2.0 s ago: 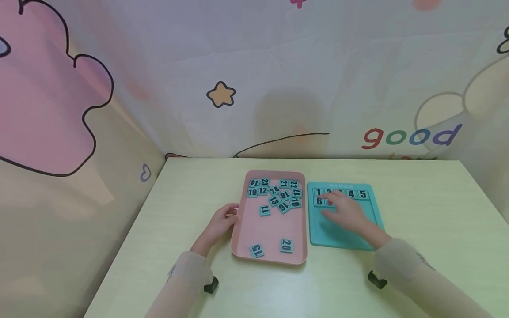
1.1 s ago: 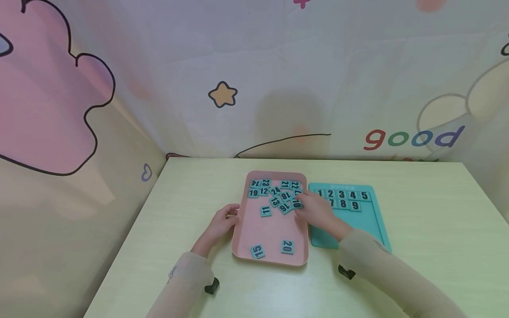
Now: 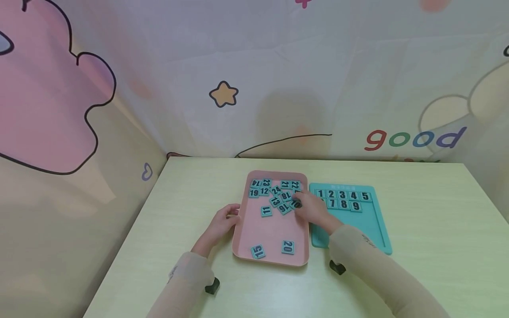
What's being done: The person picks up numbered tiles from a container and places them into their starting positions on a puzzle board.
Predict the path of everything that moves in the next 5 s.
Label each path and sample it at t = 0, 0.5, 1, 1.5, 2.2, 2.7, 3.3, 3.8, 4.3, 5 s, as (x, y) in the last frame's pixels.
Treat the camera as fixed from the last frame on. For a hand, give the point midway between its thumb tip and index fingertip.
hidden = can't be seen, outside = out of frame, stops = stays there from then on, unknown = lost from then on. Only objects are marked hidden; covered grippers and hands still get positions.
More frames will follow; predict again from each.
teal number 10 tile: (297, 203) (294, 203) (297, 198) (326, 195) (361, 202) (369, 205) stops
right hand: (294, 199) (295, 200) (294, 195) (324, 192) (358, 198) (365, 201) (365, 202) (364, 203) (356, 202) (316, 191)

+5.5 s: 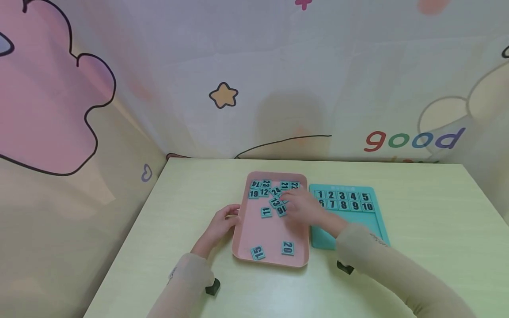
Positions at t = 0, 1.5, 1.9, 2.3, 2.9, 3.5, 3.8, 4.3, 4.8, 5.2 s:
teal number 11 tile: (266, 213) (263, 213) (263, 214) (263, 213) (275, 207) (312, 196) (324, 202) (324, 213) stops
right hand: (283, 202) (264, 210) (263, 210) (264, 209) (276, 204) (310, 192) (321, 199) (322, 209) (319, 211) (317, 210)

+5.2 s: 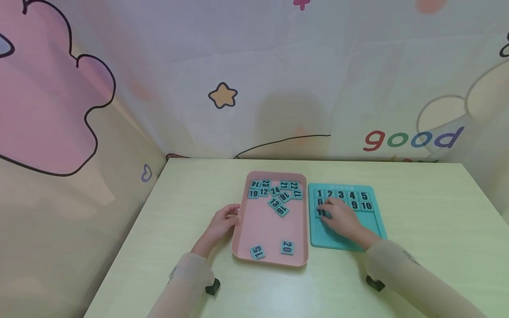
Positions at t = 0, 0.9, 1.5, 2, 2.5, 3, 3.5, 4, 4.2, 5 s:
teal number 12 tile: (263, 192) (263, 192) (263, 192) (263, 192) (264, 197) (263, 202) (259, 196) (264, 193) (275, 192) (331, 203)
right hand: (316, 209) (285, 177) (272, 177) (266, 187) (265, 192) (264, 198) (260, 193) (266, 189) (276, 189) (328, 199)

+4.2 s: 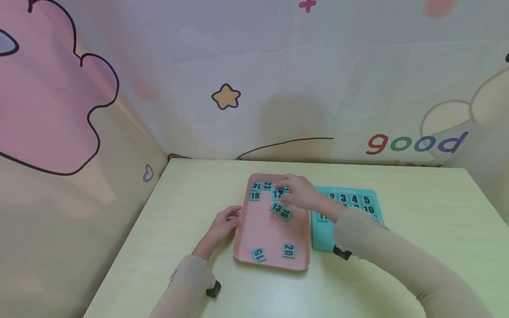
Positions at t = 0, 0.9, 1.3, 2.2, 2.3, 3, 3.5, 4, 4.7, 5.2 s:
teal number 12 tile: (278, 194) (334, 206) (337, 215) stops
teal number 13 tile: (276, 208) (276, 208) (276, 208) (276, 208) (276, 208) (276, 208) (276, 208) (276, 208) (276, 207) (287, 202)
right hand: (278, 191) (331, 202) (333, 211) (328, 213) (326, 210) (290, 197) (277, 202) (275, 204) (278, 202) (289, 198)

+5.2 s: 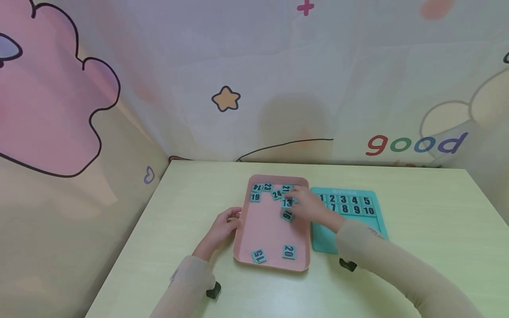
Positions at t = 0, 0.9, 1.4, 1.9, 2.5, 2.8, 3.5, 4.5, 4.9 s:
teal number 13 tile: (287, 203) (332, 214) (347, 220) stops
right hand: (288, 199) (330, 209) (344, 215) (344, 215) (339, 207) (327, 193) (285, 185) (255, 197) (257, 203)

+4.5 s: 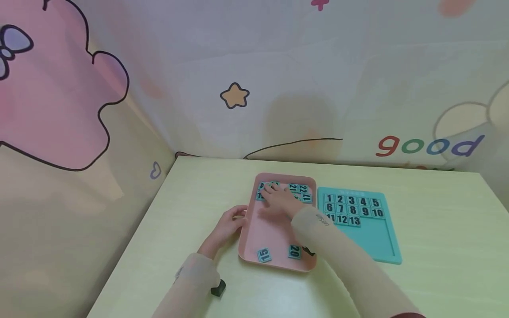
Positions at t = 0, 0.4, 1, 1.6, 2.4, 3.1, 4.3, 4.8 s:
teal number 14 tile: (263, 186) (262, 191) (264, 206) (266, 207) (271, 218) (270, 218) (331, 200) (357, 211)
teal number 19 tile: (260, 196) (260, 201) (259, 213) stops
right hand: (262, 196) (263, 202) (264, 204) (267, 203) (271, 209) (274, 214) (330, 197) (354, 207)

